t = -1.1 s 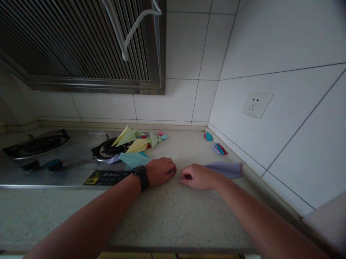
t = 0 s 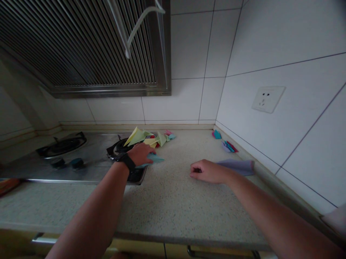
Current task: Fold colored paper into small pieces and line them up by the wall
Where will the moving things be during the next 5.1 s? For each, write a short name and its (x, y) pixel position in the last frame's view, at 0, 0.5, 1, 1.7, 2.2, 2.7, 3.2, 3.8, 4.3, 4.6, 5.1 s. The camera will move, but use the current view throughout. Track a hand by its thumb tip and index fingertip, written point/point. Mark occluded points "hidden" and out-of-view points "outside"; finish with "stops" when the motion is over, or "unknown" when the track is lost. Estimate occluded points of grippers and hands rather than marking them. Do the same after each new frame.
light blue paper airplane: (153, 160) (161, 150) (182, 163) (183, 161) stops
left hand: (154, 162)/(156, 155) (166, 149)/(165, 142) (185, 159)/(183, 150) (180, 153)/(180, 150) (177, 151)/(176, 151) stops
right hand: (192, 176)/(194, 178) (192, 176)/(193, 178) (189, 162)/(190, 164) (193, 157)/(196, 161) (196, 154)/(198, 159) stops

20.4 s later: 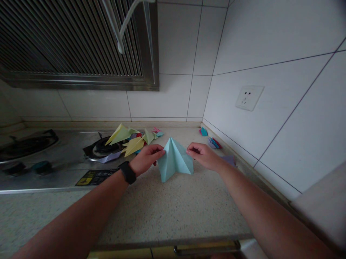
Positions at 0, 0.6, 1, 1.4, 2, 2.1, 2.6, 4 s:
light blue paper airplane: (174, 160) (174, 160) (174, 161) (174, 160) (174, 160) (174, 160) (173, 150) (175, 168)
left hand: (166, 152)/(165, 155) (166, 152)/(165, 155) (166, 152)/(166, 155) (166, 152)/(166, 155) (165, 151)/(164, 155) (165, 151)/(164, 155) (161, 148)/(163, 147) (164, 173)/(162, 171)
right hand: (187, 152)/(188, 155) (187, 152)/(188, 156) (187, 152)/(189, 156) (187, 152)/(189, 156) (187, 152)/(189, 156) (187, 152)/(189, 155) (186, 154)/(187, 154) (183, 160)/(179, 156)

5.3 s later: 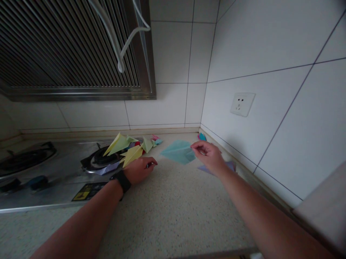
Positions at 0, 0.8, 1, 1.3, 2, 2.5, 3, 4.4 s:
light blue paper airplane: (180, 152) (206, 139) (206, 140) (205, 143) (201, 147) (202, 148) (201, 148) (198, 150)
left hand: (155, 164)/(157, 166) (156, 169)/(158, 171) stops
right hand: (193, 150)/(193, 148) (203, 143)/(204, 141) (202, 144)/(203, 141) (203, 144)/(201, 143) (201, 147)/(199, 146) (202, 147)/(199, 146) (200, 148)/(198, 149) (198, 150)/(197, 149)

